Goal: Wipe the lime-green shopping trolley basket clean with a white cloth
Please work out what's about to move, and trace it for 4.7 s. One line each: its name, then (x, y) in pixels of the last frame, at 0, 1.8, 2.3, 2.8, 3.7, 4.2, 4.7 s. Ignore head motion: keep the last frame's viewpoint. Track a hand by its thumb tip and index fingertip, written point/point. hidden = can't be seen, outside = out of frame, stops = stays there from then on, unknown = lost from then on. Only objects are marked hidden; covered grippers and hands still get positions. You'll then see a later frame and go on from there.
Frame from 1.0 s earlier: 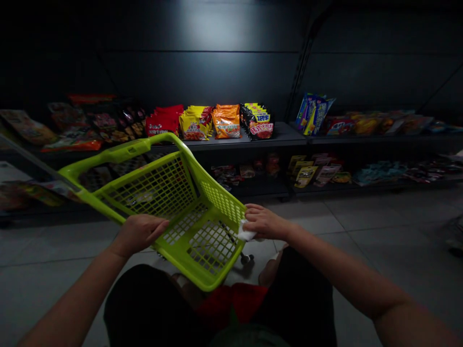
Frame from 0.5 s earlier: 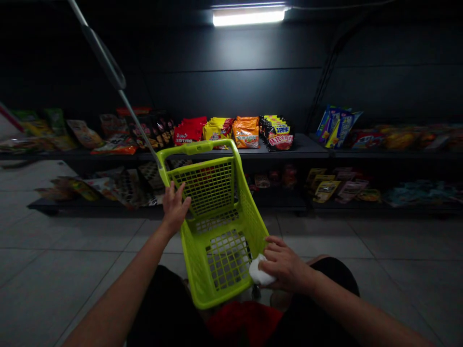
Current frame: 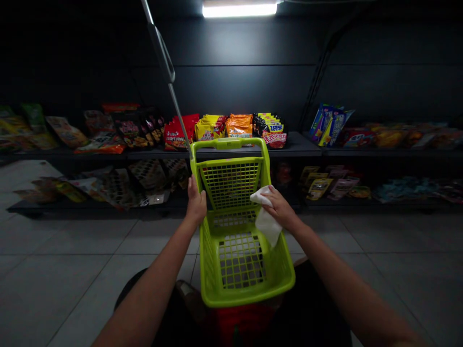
lime-green shopping trolley: (237, 222) (248, 209) (246, 206) (244, 206) (244, 207) (245, 209) (246, 212)
white cloth: (266, 214) (221, 193) (222, 197) (220, 219) (230, 275) (231, 290) (270, 302)
left hand: (205, 192)/(194, 175) (218, 183)/(216, 176) (218, 181)/(216, 174) (218, 183)/(214, 175) (219, 187)/(215, 176) (221, 195)/(216, 180) (221, 196)/(215, 181)
right hand: (264, 200)/(259, 193) (219, 194)/(221, 191) (218, 200)/(219, 197) (215, 214)/(215, 210) (234, 276)/(220, 273) (247, 302)/(229, 306) (275, 306)/(261, 314)

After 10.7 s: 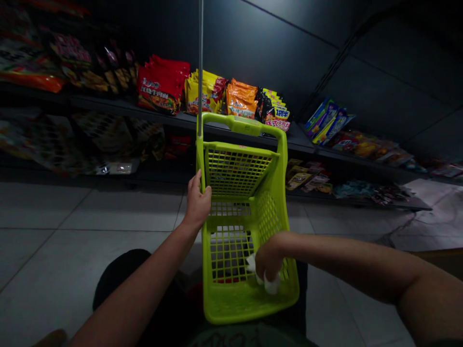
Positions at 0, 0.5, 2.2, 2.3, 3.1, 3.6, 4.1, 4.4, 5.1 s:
lime-green shopping trolley: (240, 210) (240, 214) hidden (247, 216) (251, 223) (239, 217) (238, 216) (244, 217) (255, 221)
white cloth: (263, 273) (235, 161) (261, 174) (265, 170) (272, 201) (250, 174) (217, 154) (262, 151) (253, 172)
right hand: (267, 267)/(259, 269) (237, 154)/(231, 146) (262, 156)/(256, 149) (272, 150)/(265, 142) (274, 235)/(261, 220) (250, 185)/(244, 184) (216, 170)/(208, 162) (253, 159)/(252, 157) (237, 189)/(233, 186)

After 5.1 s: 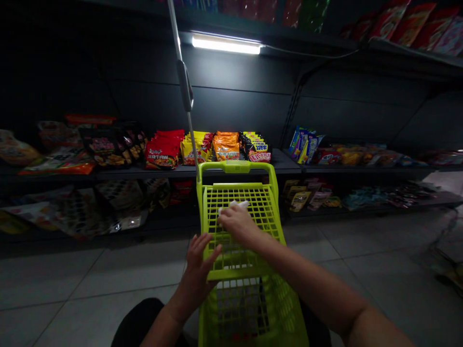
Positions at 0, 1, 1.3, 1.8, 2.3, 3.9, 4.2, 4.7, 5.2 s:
lime-green shopping trolley: (241, 253) (238, 267) (238, 264) (237, 264) (237, 260) (245, 267) (235, 248) (232, 239) (227, 234)
white cloth: (237, 206) (264, 251) (228, 267) (230, 247) (221, 240) (273, 162) (254, 150) (255, 146) (195, 137)
left hand: (220, 267)/(221, 250) (222, 273)/(192, 251) (223, 275)/(195, 251) (226, 278)/(199, 245) (225, 278)/(194, 246) (213, 170)/(164, 130) (222, 172)/(206, 148) (218, 205)/(222, 186) (216, 207)/(218, 189)
right hand: (225, 225)/(221, 223) (261, 267)/(257, 263) (232, 284)/(228, 278) (222, 262)/(220, 258) (212, 256)/(198, 252) (282, 185)/(276, 174) (259, 145)/(257, 148) (250, 146)/(254, 149) (194, 160)/(189, 150)

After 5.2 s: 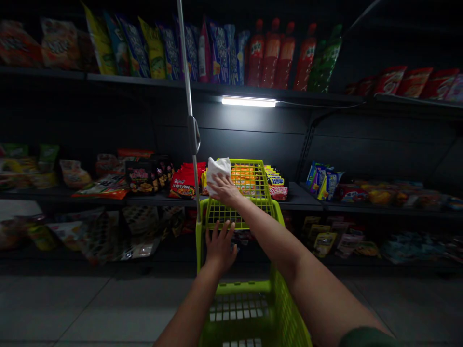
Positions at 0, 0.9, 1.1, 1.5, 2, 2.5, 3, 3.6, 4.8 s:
lime-green shopping trolley: (242, 281) (243, 279) (242, 280) (240, 278) (240, 280) (241, 278) (239, 277) (244, 271) (239, 270)
white cloth: (218, 173) (223, 182) (260, 178) (212, 186) (212, 197) (266, 205) (237, 218) (259, 175) (220, 207)
left hand: (232, 245)/(235, 225) (229, 243)/(235, 224) (227, 241)/(234, 222) (218, 235)/(221, 222) (213, 228)/(208, 210) (210, 225)/(199, 209) (211, 222)/(200, 209) (216, 222)/(212, 208) (214, 221)/(207, 208)
right hand: (215, 194)/(211, 184) (229, 195)/(224, 193) (257, 188)/(257, 187) (217, 204)/(212, 198) (215, 215)/(213, 210) (256, 217)/(257, 214) (245, 233)/(239, 230) (264, 179)/(259, 173) (213, 225)/(211, 223)

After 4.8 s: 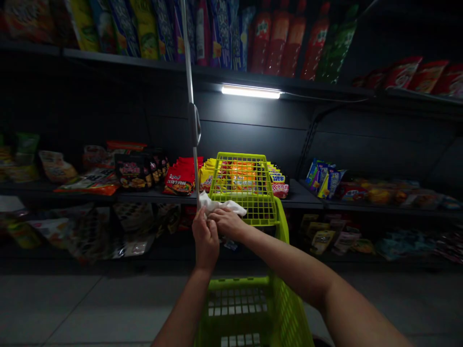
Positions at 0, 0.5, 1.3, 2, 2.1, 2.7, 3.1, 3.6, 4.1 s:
lime-green shopping trolley: (241, 276) (245, 273) (242, 274) (244, 274) (242, 274) (243, 268) (245, 267) (244, 270) (247, 283)
white cloth: (218, 205) (226, 200) (239, 192) (233, 200) (231, 191) (230, 163) (232, 149) (270, 175) (277, 185)
left hand: (212, 221)/(205, 207) (217, 220)/(211, 205) (216, 221)/(211, 205) (216, 223)/(212, 207) (214, 222)/(209, 207) (215, 222)/(212, 206) (221, 220)/(220, 205) (219, 220)/(218, 206) (217, 224)/(215, 209)

